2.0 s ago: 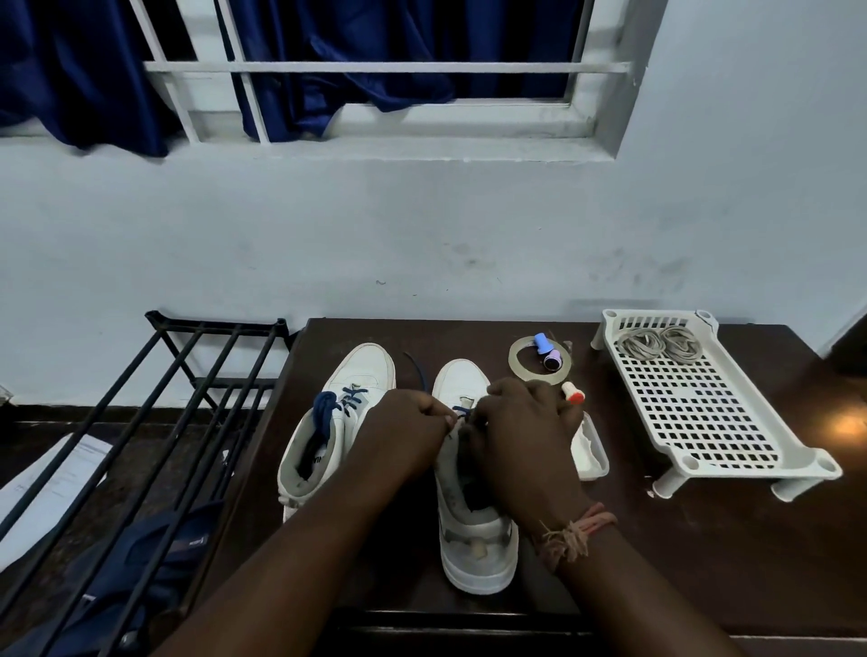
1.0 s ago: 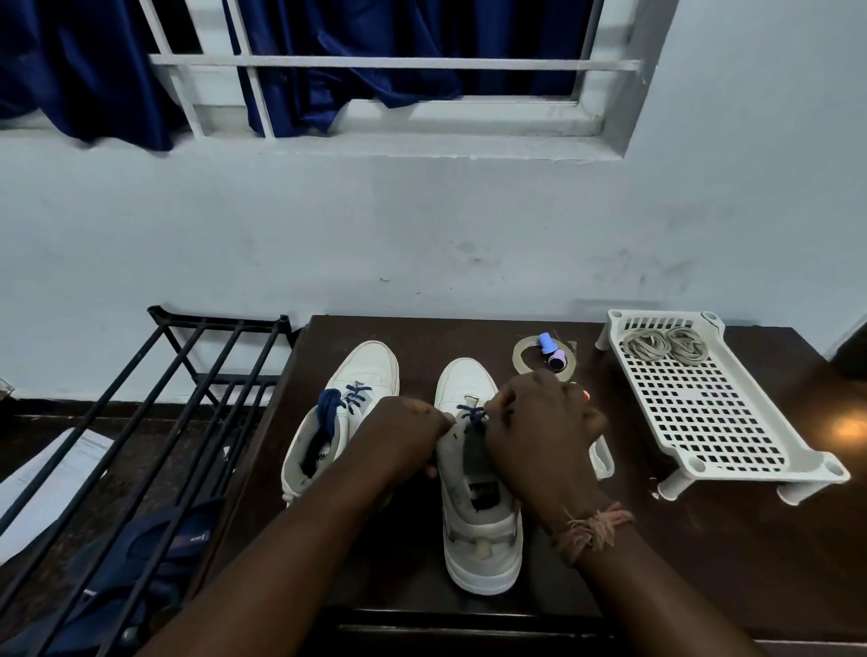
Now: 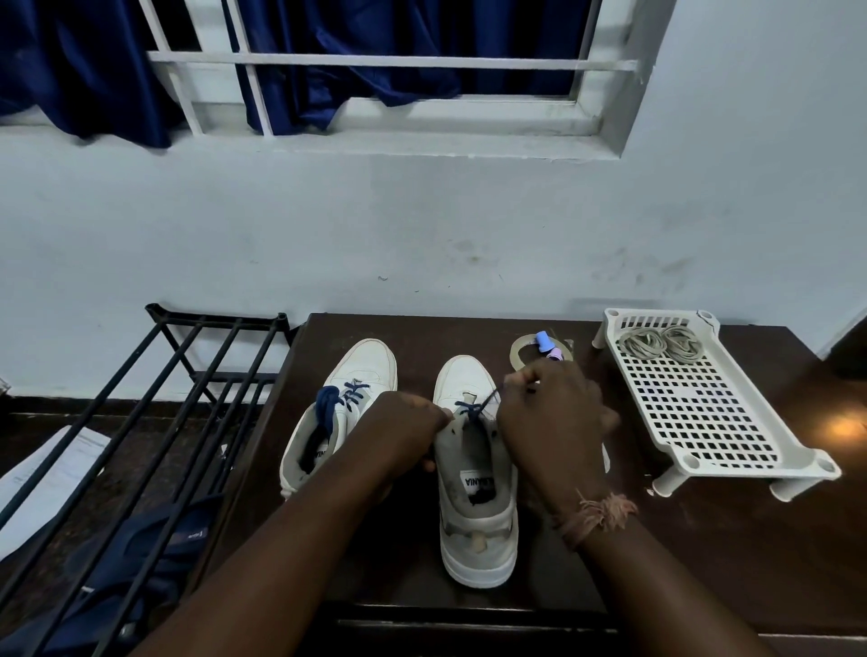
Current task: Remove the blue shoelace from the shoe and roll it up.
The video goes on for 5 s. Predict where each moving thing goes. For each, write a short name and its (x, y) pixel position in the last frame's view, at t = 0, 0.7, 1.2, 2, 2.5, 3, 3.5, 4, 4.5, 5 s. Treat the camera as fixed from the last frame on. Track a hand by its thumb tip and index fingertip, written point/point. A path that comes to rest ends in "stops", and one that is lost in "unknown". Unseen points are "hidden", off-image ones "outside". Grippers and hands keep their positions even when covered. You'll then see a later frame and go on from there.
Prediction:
left hand: (445, 412)/(446, 434) (474, 406)/(462, 400) (433, 427)/(453, 403) (477, 425)/(472, 415) (445, 365)/(451, 368) (460, 357)/(461, 370) (427, 315)/(431, 322) (432, 388)/(443, 397) (401, 341)/(413, 345) (466, 400)/(452, 387)
right hand: (525, 378)/(518, 385) (472, 414)/(480, 383) (512, 430)/(520, 419) (494, 416)/(506, 412) (497, 420)/(507, 411) (496, 418)/(504, 413) (497, 424)/(500, 411) (492, 423)/(496, 412) (489, 418)/(494, 413) (476, 418)/(465, 402)

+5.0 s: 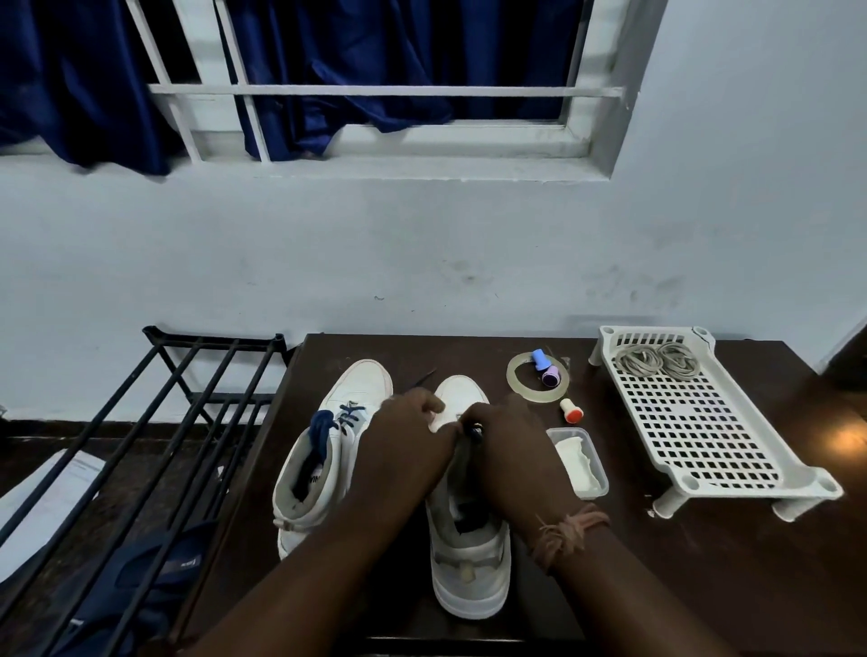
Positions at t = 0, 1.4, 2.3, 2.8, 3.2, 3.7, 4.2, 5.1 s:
left hand: (461, 423)/(446, 410) (437, 438)/(443, 443) (445, 438)/(442, 446) (433, 461)/(435, 455) (427, 466)/(432, 467) (453, 430)/(435, 435) (461, 446)/(476, 431) (444, 379)/(449, 383)
right hand: (470, 441)/(460, 425) (475, 431)/(476, 425) (497, 394)/(501, 392) (463, 440)/(463, 438) (524, 354)/(523, 381) (480, 440)/(478, 432) (493, 436)/(494, 438) (500, 437)/(497, 429)

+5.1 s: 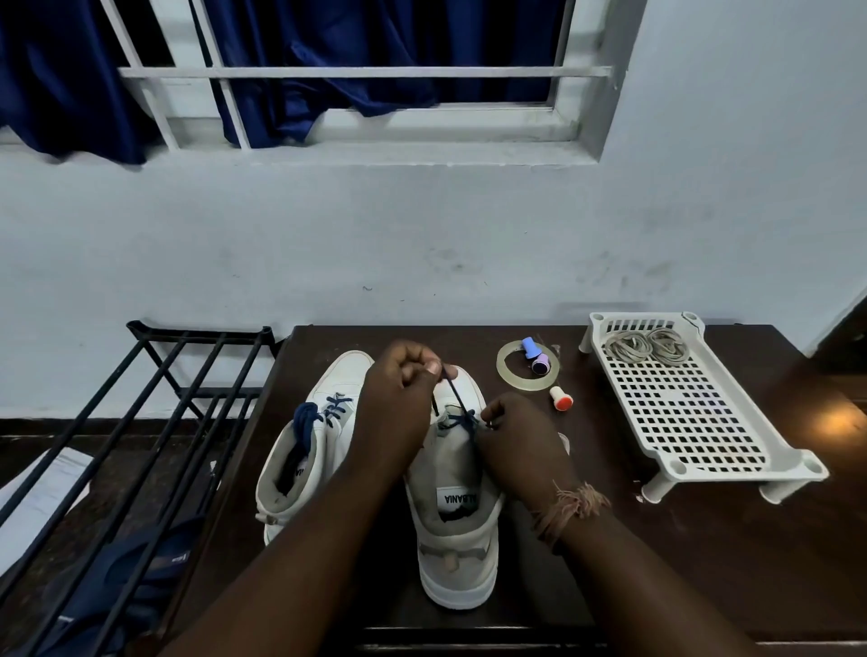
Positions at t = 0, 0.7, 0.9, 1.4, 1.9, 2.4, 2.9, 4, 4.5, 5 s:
small clear plastic container: (564, 444) (526, 455) (527, 449) (535, 423) (561, 449) stops
left hand: (430, 368)/(435, 371) (449, 420)/(443, 421) (448, 419)/(446, 420) (434, 412)/(439, 422) (430, 352)/(434, 356) (457, 428)/(444, 424) (449, 423)/(439, 403) (425, 391)/(415, 366) (415, 430)/(417, 435) (421, 434)/(433, 435)
right hand: (488, 424)/(485, 417) (528, 417)/(525, 423) (549, 451)/(553, 432) (509, 407)/(537, 413) (481, 428)/(475, 422) (487, 432)/(485, 420) (485, 431)/(486, 419) (465, 428)/(459, 413) (485, 424)/(463, 412) (484, 415)/(493, 408)

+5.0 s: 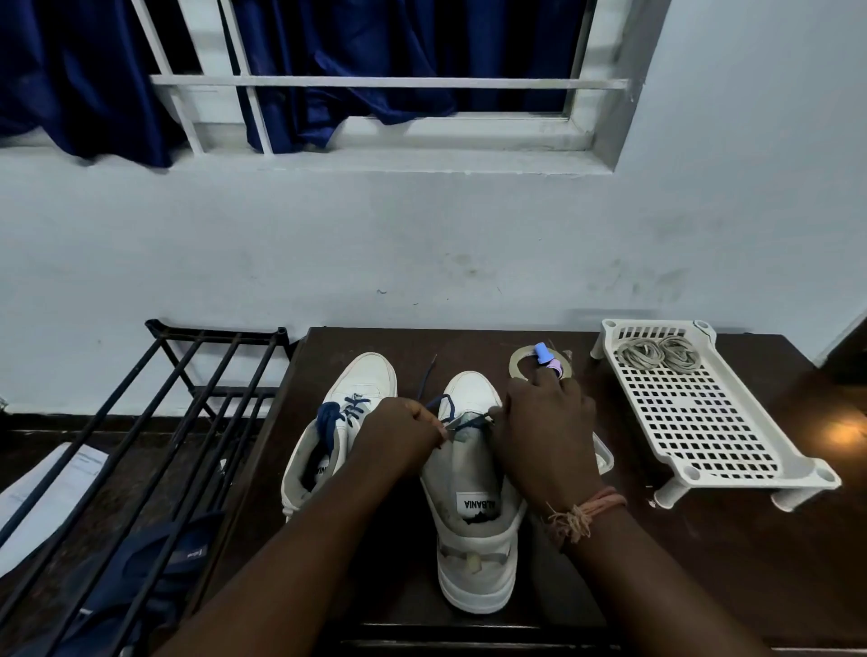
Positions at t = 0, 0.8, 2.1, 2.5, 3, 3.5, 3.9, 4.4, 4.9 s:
blue shoelace: (466, 421) (455, 421) (457, 416) (485, 423) (479, 415) (484, 421) (510, 408) (485, 425) (524, 399)
left hand: (439, 435)/(452, 437) (443, 432)/(450, 437) (448, 434)/(451, 439) (450, 431)/(462, 410) (450, 433)/(448, 438) (449, 437)/(449, 439) (447, 439)/(448, 444) (446, 436)/(446, 443) (449, 423)/(431, 432)
right hand: (501, 418)/(510, 412) (486, 431)/(476, 426) (481, 401)/(492, 408) (515, 392)/(512, 404) (499, 420)/(498, 433) (509, 422)/(512, 429) (515, 355)/(526, 393) (491, 419)/(513, 443) (538, 350)/(531, 369)

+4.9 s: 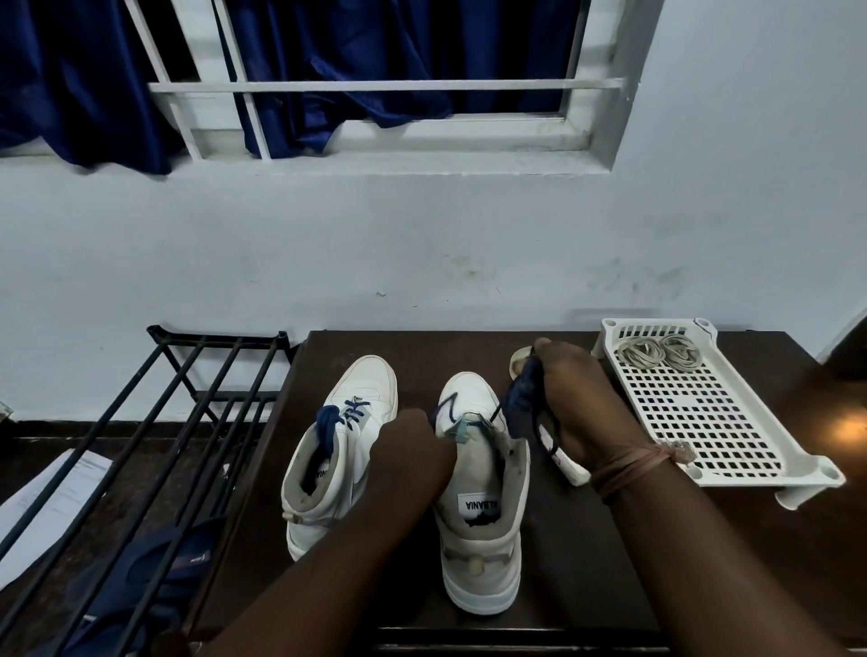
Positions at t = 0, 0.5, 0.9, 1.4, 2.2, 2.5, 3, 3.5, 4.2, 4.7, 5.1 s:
white sneaker: (480, 496) (479, 496) (479, 495) (473, 491) (476, 479) (477, 479) (472, 465) stops
blue shoelace: (523, 400) (504, 430) (514, 432) (520, 425) (507, 434) (510, 409) (519, 392) (509, 410) (466, 406) (426, 372) (461, 388)
left hand: (449, 424)/(431, 434) (447, 430)/(439, 438) (451, 430)/(444, 450) (440, 435)/(438, 440) (459, 424)/(437, 450) (444, 432)/(432, 451) (445, 413)/(432, 436) (458, 378)/(464, 392) (469, 413)/(487, 399) (432, 374)/(423, 328) (443, 397)/(483, 368)
right hand: (536, 350)/(529, 370) (496, 414)/(502, 427) (507, 395)/(513, 423) (515, 403)/(517, 409) (478, 417)/(483, 431) (503, 396)/(503, 400) (523, 347)/(530, 365) (498, 373)/(499, 384) (483, 378)/(466, 386) (448, 400)/(454, 420) (481, 373)/(470, 373)

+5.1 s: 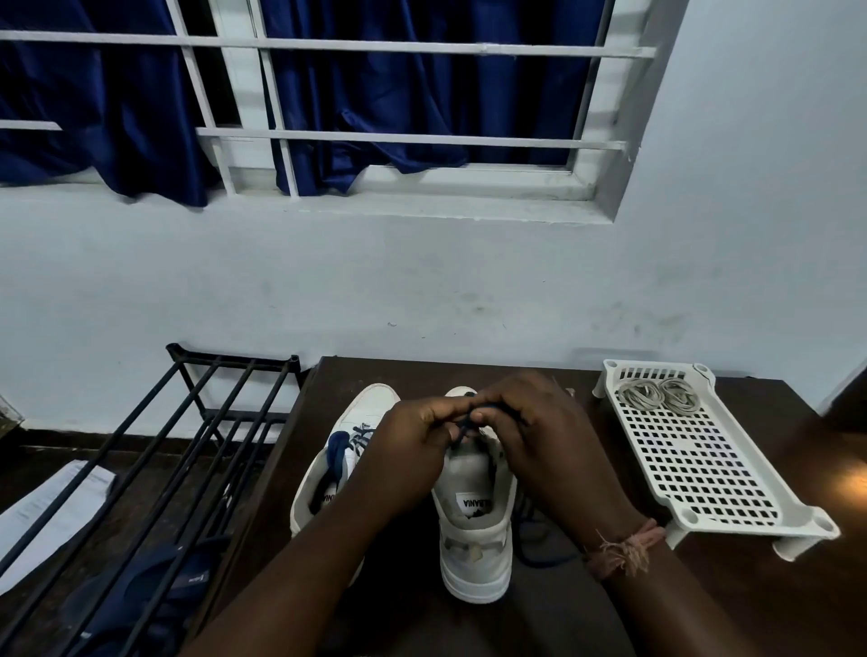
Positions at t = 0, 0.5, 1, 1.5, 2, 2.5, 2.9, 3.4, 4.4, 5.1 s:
blue shoelace: (467, 421) (466, 419) (457, 410) (474, 423) (450, 398) (469, 413) (452, 401) (463, 406) (448, 387) (467, 417)
left hand: (449, 429)/(489, 404) (476, 413)/(492, 396) (445, 419)/(479, 393) (463, 421)/(495, 411) (444, 398)/(467, 378) (464, 407)/(494, 396) (444, 402)/(469, 379) (460, 392)/(483, 379) (435, 384)/(460, 361) (467, 397)/(494, 395)
right hand: (487, 408)/(477, 408) (494, 412)/(479, 417) (478, 418)/(474, 429) (507, 400)/(488, 395) (475, 424)/(470, 431) (500, 406)/(479, 405) (477, 415)/(462, 419) (491, 418)/(476, 423) (470, 437)/(460, 443) (498, 410)/(482, 419)

